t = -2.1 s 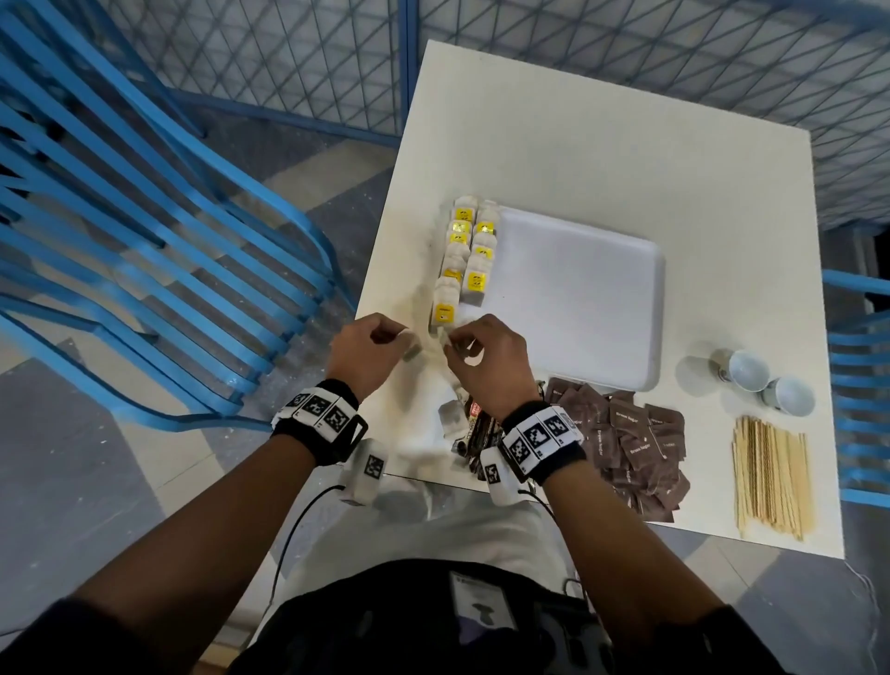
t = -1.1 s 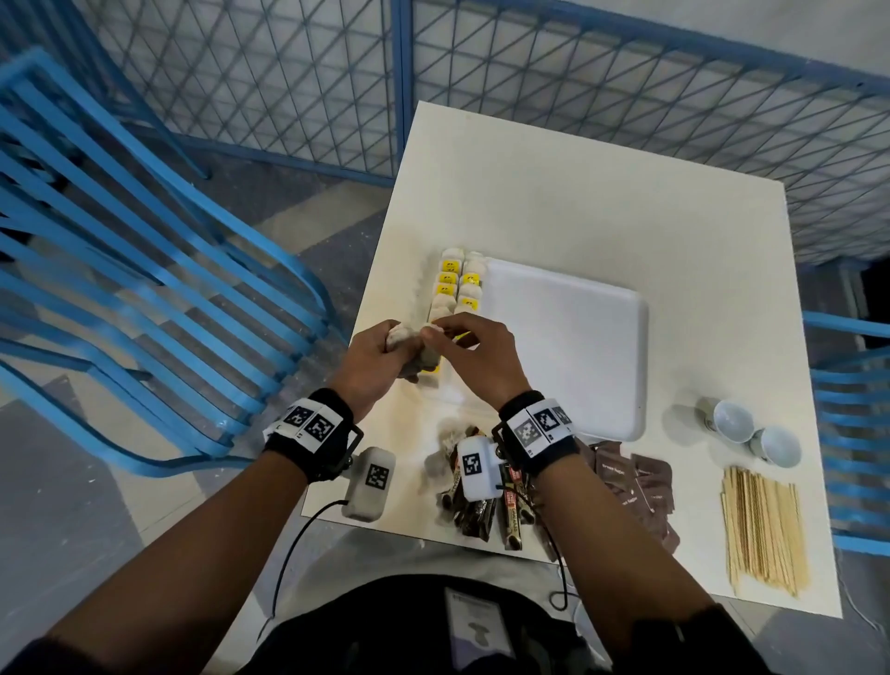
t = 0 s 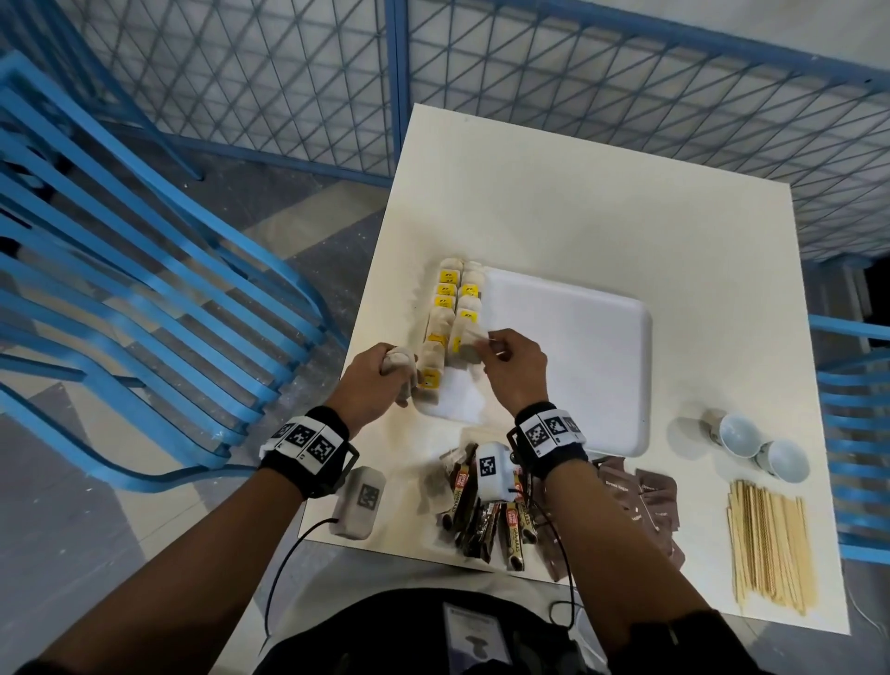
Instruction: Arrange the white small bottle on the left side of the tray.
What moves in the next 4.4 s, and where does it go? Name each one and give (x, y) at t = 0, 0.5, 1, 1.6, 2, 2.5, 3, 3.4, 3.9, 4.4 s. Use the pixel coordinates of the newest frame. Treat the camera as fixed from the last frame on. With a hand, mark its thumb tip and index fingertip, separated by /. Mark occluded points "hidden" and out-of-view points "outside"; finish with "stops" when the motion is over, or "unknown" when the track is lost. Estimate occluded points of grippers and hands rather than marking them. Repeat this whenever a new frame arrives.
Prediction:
white tea bag: (469, 348) (455, 362) (454, 354) hidden hidden hidden hidden hidden hidden hidden
white tea bag: (399, 360) (396, 359) (407, 359) (411, 362) (410, 360) (419, 355) (428, 344) (459, 356) (455, 372) (455, 370)
left hand: (406, 371)/(412, 370) (403, 365)/(404, 370) (408, 365)/(409, 363) (416, 357)/(408, 367) (425, 359)/(394, 372) (420, 358)/(408, 369) (425, 364)/(416, 370) (409, 373)/(407, 374) stops
right hand: (479, 341)/(482, 339) (463, 364)/(464, 361) (463, 355)/(462, 349) (435, 338)/(436, 347) (426, 345)/(426, 347) (427, 337)/(431, 342) (431, 346)/(439, 348) (469, 351)/(474, 357) (460, 377)/(468, 379) (462, 374)/(470, 371)

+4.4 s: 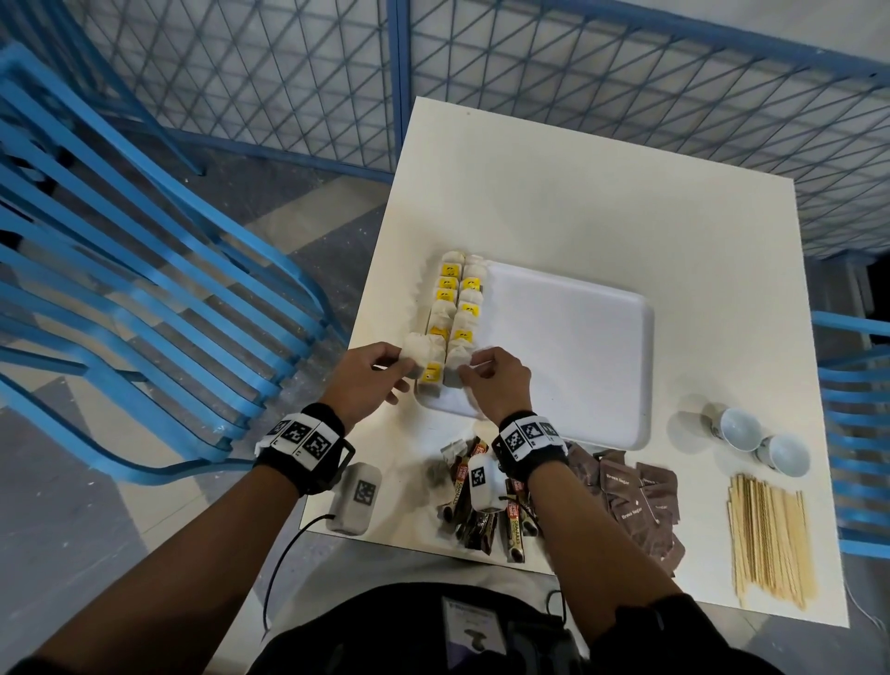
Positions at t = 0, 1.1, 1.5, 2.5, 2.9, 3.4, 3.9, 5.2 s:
white tea bag: (414, 352) (423, 353) (421, 353) (456, 372) stops
white tea bag: hidden hidden hidden hidden hidden (442, 437) (450, 431) (443, 410)
white tea bag: hidden hidden hidden hidden hidden (425, 462) (422, 449) (419, 393)
left hand: (405, 364)/(409, 367) (420, 365)/(422, 365) (421, 364)/(422, 368) (401, 373)/(413, 373) (408, 402)/(415, 401) (446, 489)/(432, 460) (420, 451)/(416, 444) (439, 409)/(433, 398)
right hand: (463, 367)/(472, 364) (434, 336)/(433, 341) (430, 337)/(429, 336) (460, 378)/(476, 367) (449, 386)/(465, 374) (458, 430)/(449, 426) (462, 432)/(463, 427) (451, 403)/(450, 398)

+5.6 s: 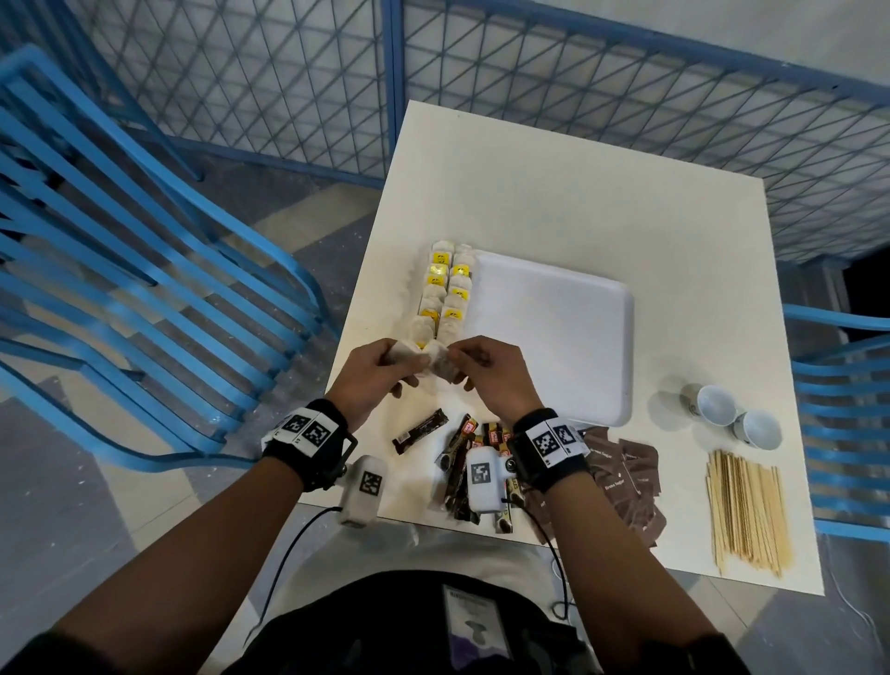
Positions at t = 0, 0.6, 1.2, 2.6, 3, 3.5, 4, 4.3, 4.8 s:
white tea bag: (441, 359) (436, 355) (428, 348) (426, 338) (423, 339) (416, 349) (424, 330) (429, 330) (433, 334)
white tea bag: (402, 353) (396, 342) (395, 342) (395, 340) (400, 333) (403, 337) (396, 328) stops
left hand: (424, 361)/(416, 364) (416, 342)/(410, 356) (422, 343)/(414, 346) (418, 343)/(413, 346) (411, 343)/(413, 349) (406, 351)/(426, 351) (429, 326)/(425, 327) (420, 325)/(420, 326) (412, 332)/(419, 332)
right hand: (453, 352)/(449, 354) (446, 347)/(448, 345) (439, 343)/(442, 338) (438, 342)/(439, 343) (470, 332)/(440, 313) (426, 339)/(424, 331) (436, 328)/(435, 325) (435, 345)/(437, 330) (444, 321)/(440, 323)

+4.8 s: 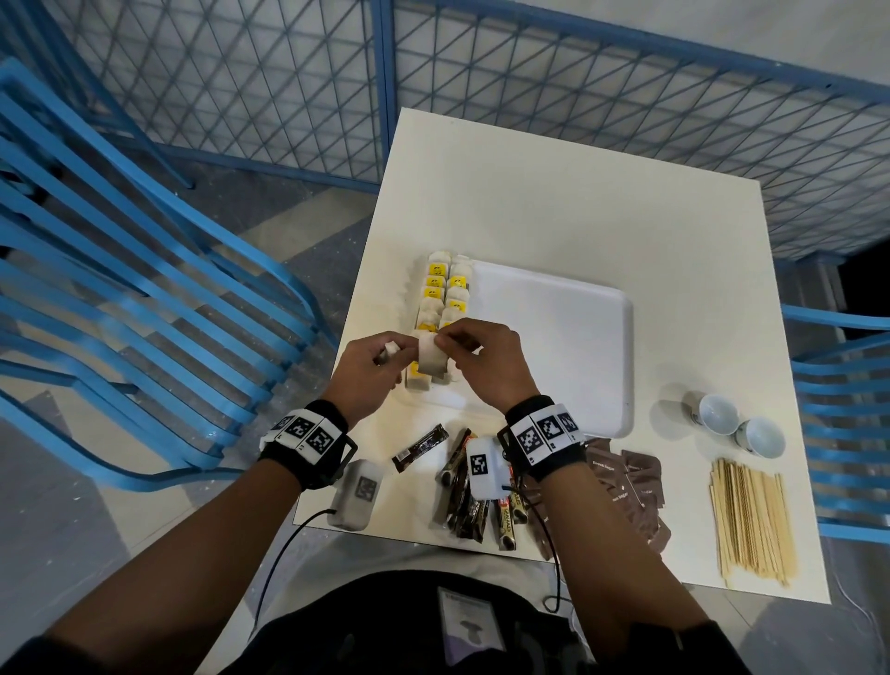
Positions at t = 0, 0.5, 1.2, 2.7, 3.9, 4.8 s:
white tea bag: (431, 352) (434, 350) (436, 345) (442, 379) hidden hidden
white tea bag: (389, 349) (381, 348) (376, 349) (377, 362) (406, 359) (419, 360)
left hand: (410, 350)/(418, 350) (405, 342)/(415, 346) (397, 346)/(405, 344) (394, 364)/(394, 362) (408, 368)/(404, 360) (424, 373)/(418, 381)
right hand: (442, 339)/(439, 340) (447, 337)/(443, 339) (448, 332)/(446, 337) (441, 384)/(457, 383) (413, 355)/(419, 359) (434, 344)/(435, 349)

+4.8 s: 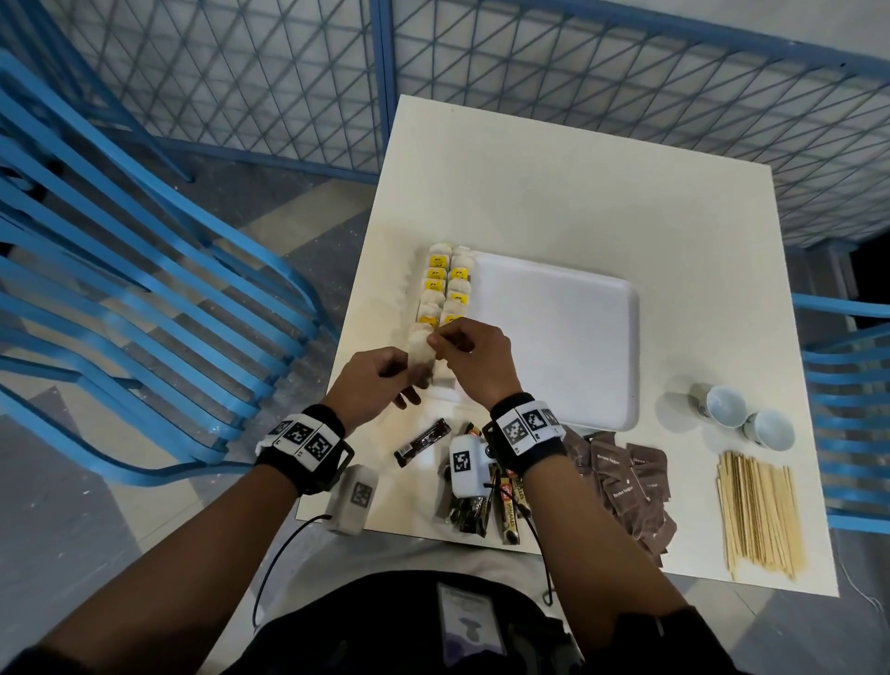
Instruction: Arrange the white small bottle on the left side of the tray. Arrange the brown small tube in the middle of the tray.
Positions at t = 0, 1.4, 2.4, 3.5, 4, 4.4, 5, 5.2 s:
white tea bag: (420, 353) (443, 381) stops
brown coffee stick sachet: (421, 441) (421, 441) (422, 427) (455, 415) (381, 407) (375, 385) (414, 371) (438, 362)
brown coffee stick sachet with red logo: hidden hidden hidden (479, 440) (444, 418) (448, 415) (458, 409) (459, 382)
dark brown stick sachet: hidden hidden (467, 482) (417, 444) stops
left hand: (425, 367)/(419, 375) (408, 388)/(414, 385) (461, 475)/(449, 459) (464, 442)/(480, 423) (392, 417)/(397, 422) (404, 394)/(382, 407) (445, 385)/(426, 405) (465, 376)/(453, 393)
right hand: (435, 337)/(435, 342) (471, 384)/(467, 379) (487, 467)/(489, 438) (476, 417)/(479, 404) (433, 427)/(449, 423) (446, 428)/(455, 422) (455, 423)/(458, 412) (465, 394)/(470, 380)

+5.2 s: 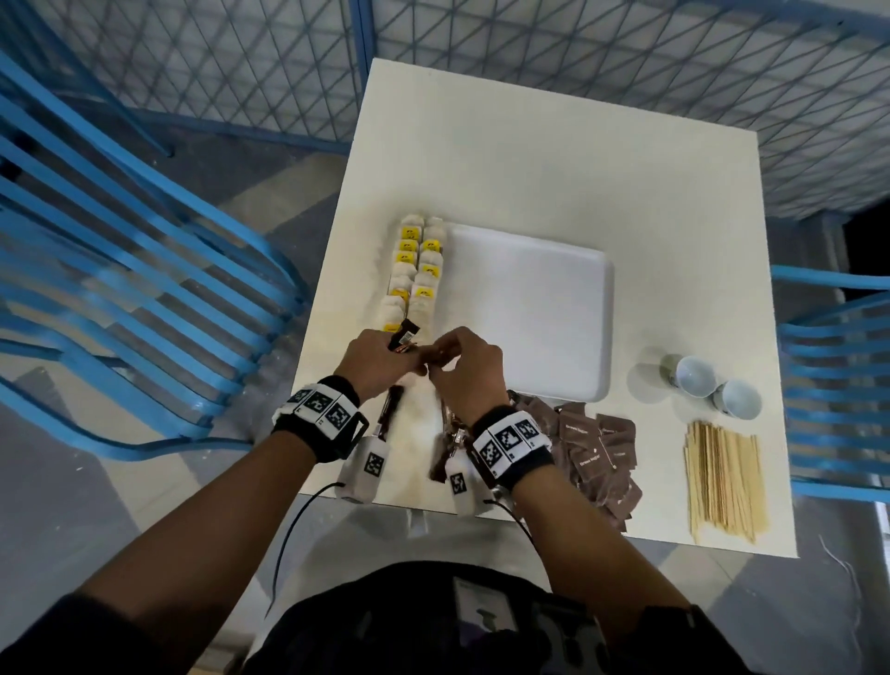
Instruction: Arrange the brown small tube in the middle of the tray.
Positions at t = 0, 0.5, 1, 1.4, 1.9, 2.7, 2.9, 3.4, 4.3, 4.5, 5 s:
brown coffee stick sachet: (403, 334) (444, 277) (436, 247) (414, 238) (391, 237) (395, 248) (394, 247) (395, 249) (404, 231) (403, 233) (420, 243)
brown coffee stick sachet with red logo: (424, 353) (483, 290) (494, 264) (473, 259) (478, 253) (467, 236) (467, 233) stops
brown coffee stick sachet: hidden hidden hidden hidden hidden hidden hidden (397, 280) (422, 267) (440, 263) (453, 270)
left hand: (429, 348)/(416, 364) (480, 286)/(472, 291) (467, 253)/(466, 257) (441, 245)/(443, 251) (417, 240)/(415, 257) (405, 247)/(407, 253) (405, 246)/(408, 251) (404, 255)/(414, 253) (423, 245)/(431, 242) (419, 244)/(430, 244) (445, 246)/(440, 257)
right hand: (431, 366)/(436, 352) (497, 302)/(494, 299) (525, 267)/(510, 265) (479, 274)/(480, 262) (487, 269)/(489, 255) (484, 248)/(480, 237) (483, 245)/(478, 234) (482, 247)/(483, 235) (434, 248)/(439, 252) (446, 244)/(452, 250) (454, 260)/(453, 261)

